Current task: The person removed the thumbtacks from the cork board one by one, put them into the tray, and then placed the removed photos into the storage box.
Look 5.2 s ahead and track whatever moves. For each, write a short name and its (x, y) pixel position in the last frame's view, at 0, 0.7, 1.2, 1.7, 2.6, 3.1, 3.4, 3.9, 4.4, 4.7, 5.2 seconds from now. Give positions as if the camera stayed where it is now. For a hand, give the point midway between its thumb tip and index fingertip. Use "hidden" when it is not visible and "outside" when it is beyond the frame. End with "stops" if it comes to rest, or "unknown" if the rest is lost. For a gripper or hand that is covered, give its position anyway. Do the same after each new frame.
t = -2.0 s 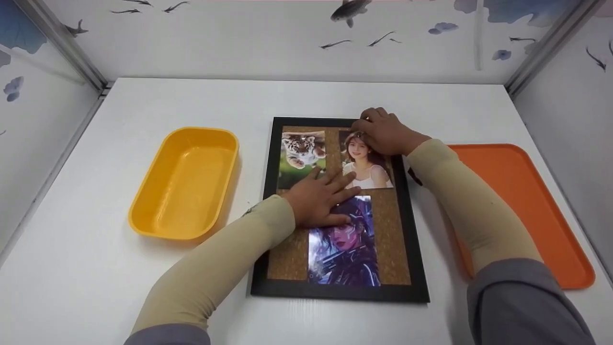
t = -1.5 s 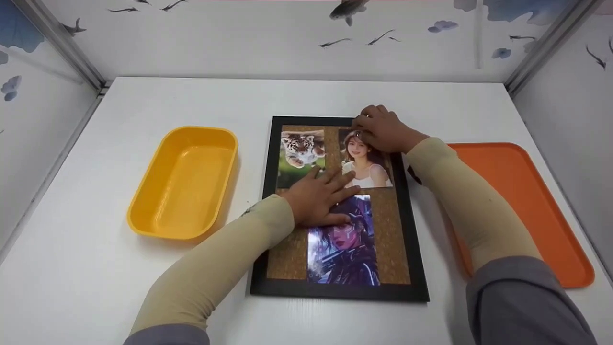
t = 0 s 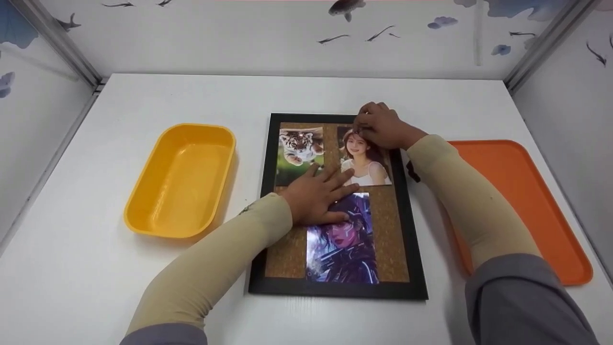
right hand: (362, 133) (362, 134) (361, 134) (362, 134) (364, 134) (364, 134) (364, 135) (364, 134) (367, 130) (372, 131) (385, 135)

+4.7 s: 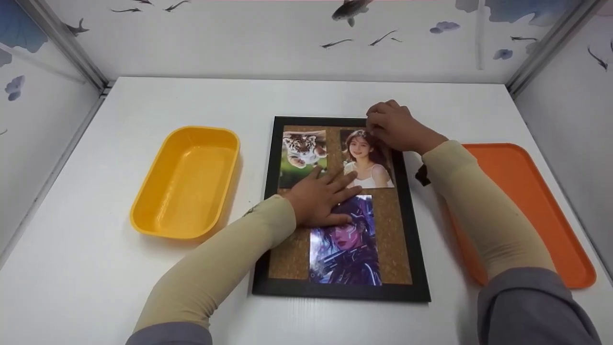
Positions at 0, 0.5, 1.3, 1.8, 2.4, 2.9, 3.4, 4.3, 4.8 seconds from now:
right hand: (375, 134) (388, 138) (431, 156) (459, 168) (471, 180) (472, 184) stops

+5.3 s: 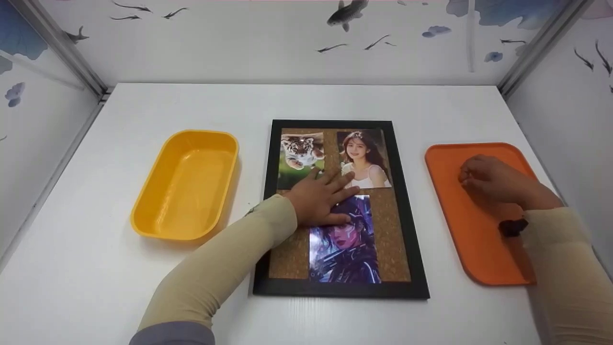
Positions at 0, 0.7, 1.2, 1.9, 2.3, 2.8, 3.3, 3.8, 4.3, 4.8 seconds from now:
right hand: (466, 184) (453, 168) (420, 158) (392, 154) (389, 153) (386, 150) (381, 142) (382, 139) (381, 139) (375, 139)

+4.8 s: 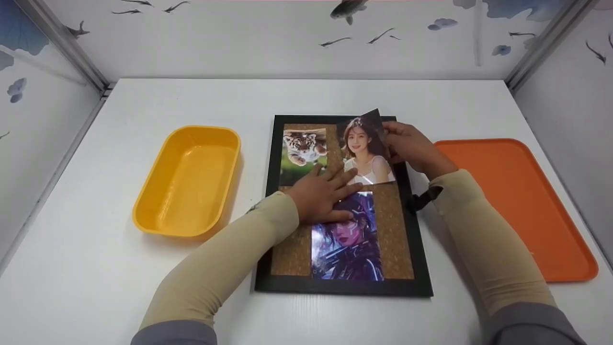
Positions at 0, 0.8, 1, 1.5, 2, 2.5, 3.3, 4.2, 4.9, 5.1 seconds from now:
right hand: (379, 135) (384, 139) (387, 140) (390, 140) stops

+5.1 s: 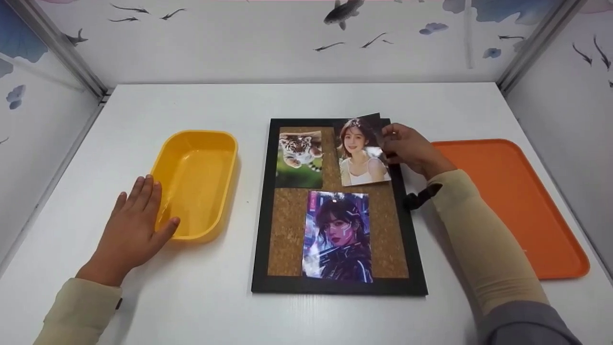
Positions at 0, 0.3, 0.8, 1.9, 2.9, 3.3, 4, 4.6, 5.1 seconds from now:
photo of woman in white top: (361, 150) (362, 144) (352, 136) (313, 137) (290, 141) (279, 147) (258, 146) (233, 153) (213, 163)
right hand: (386, 142) (386, 137) (377, 127) (336, 125) (315, 127) (303, 132) (284, 132) (259, 138) (239, 148)

